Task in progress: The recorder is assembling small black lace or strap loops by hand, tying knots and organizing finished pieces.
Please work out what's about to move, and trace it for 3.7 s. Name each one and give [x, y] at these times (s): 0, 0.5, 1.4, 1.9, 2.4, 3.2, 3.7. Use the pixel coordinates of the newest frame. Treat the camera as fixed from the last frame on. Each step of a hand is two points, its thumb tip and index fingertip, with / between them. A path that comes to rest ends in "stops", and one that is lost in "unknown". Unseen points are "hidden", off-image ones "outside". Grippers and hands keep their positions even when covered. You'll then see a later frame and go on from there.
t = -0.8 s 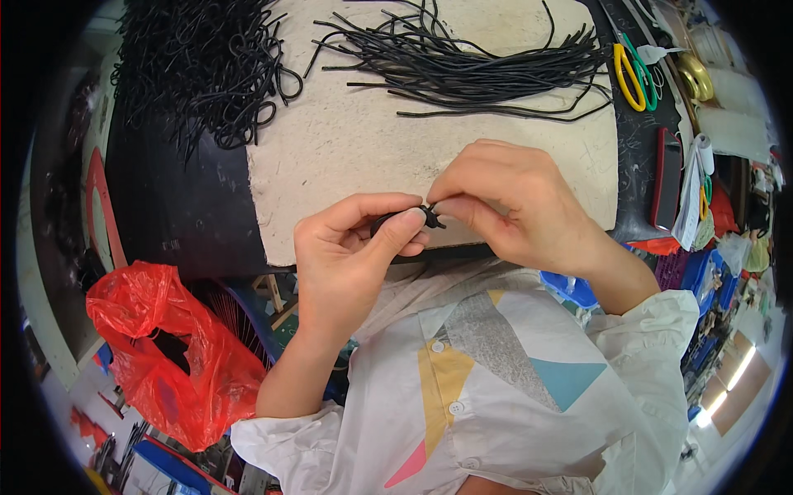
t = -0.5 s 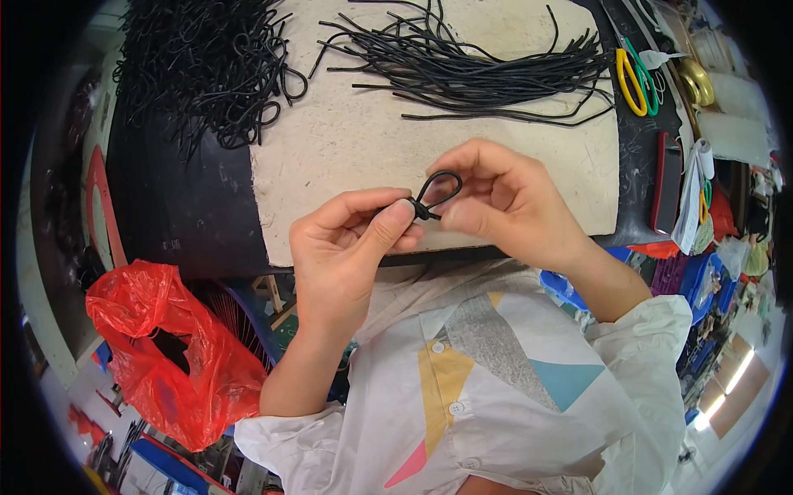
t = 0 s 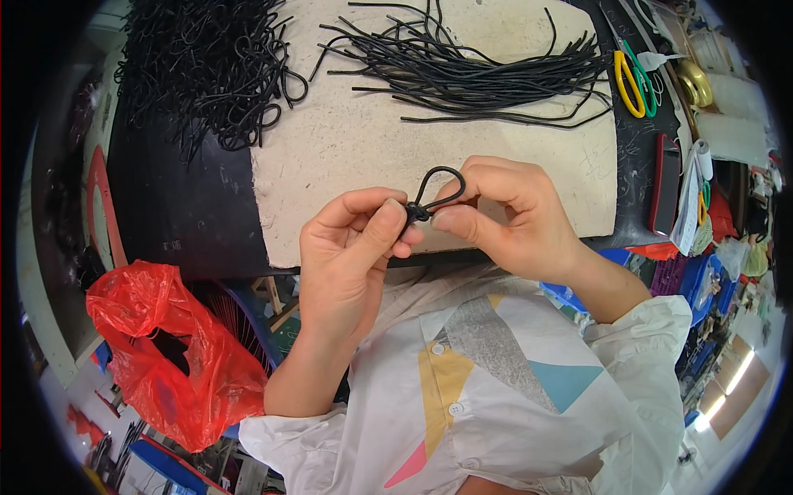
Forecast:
black cord tied in a bow: [419, 210] [412, 214] [433, 212] [451, 247] [448, 209] [320, 136] hidden
left hand: [389, 211]/[400, 195] [376, 199]/[389, 206] [405, 220]/[402, 196] [439, 247]/[440, 248] [420, 238]/[423, 213] [307, 159]/[301, 138] [424, 147]/[429, 130]
right hand: [445, 222]/[448, 211] [447, 224]/[455, 216] [457, 189]/[445, 193] [447, 226]/[452, 242] [457, 203]/[451, 205] [501, 150]/[503, 138] [509, 124]/[509, 120]

